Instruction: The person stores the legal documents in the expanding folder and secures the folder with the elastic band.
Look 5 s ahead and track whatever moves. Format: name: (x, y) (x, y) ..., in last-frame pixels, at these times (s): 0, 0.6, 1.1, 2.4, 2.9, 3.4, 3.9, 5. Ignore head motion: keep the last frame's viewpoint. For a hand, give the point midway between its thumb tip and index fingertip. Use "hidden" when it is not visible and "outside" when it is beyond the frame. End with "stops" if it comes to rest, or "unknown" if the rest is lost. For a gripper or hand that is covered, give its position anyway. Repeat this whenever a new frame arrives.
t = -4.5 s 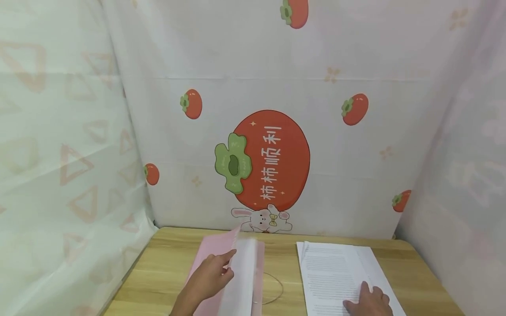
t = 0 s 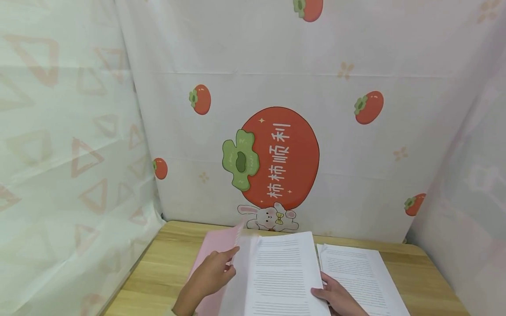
white printed document: (286, 276) (276, 274) (270, 273) (262, 273) (255, 273) (248, 273) (245, 274) (241, 274)
right hand: (314, 285) (303, 280) (298, 278) (290, 278) (280, 278) (267, 278) (257, 278) (244, 277)

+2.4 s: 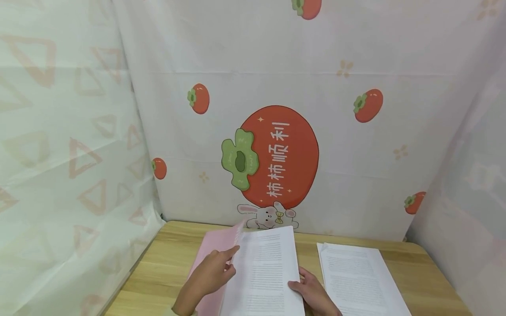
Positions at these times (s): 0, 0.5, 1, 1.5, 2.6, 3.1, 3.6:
white printed document: (262, 273) (255, 273) (248, 273) (245, 273) (241, 273) stops
right hand: (290, 277) (279, 278) (267, 278) (256, 278) (244, 276) stops

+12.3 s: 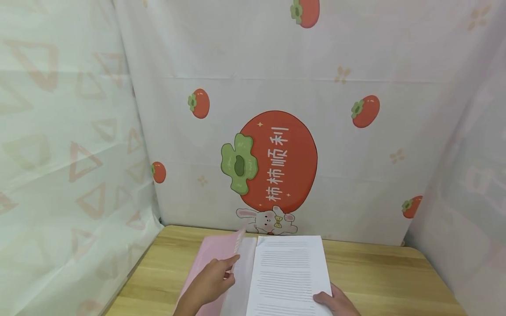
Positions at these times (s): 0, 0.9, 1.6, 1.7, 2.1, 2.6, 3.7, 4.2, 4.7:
white printed document: (289, 276) (272, 273) (264, 272) (263, 272) (261, 274) (257, 274) (251, 274) stops
right hand: (315, 292) (293, 280) (285, 276) (285, 275) (281, 276) (278, 278) (264, 278) (262, 278) (260, 278)

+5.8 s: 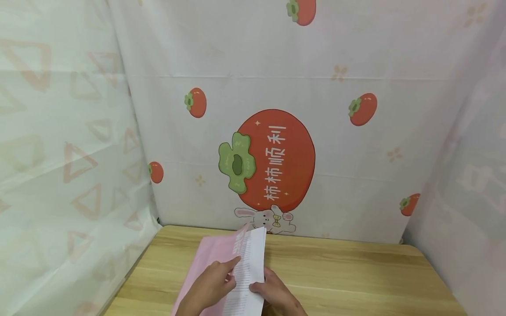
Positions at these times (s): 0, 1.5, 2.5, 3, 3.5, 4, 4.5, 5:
left hand: (236, 272) (237, 271) (238, 271) (237, 272) (236, 272) (237, 274) (240, 277) (243, 281)
right hand: (249, 280) (236, 281) (231, 280) (238, 280) (240, 279) (239, 281) (241, 282) (250, 284)

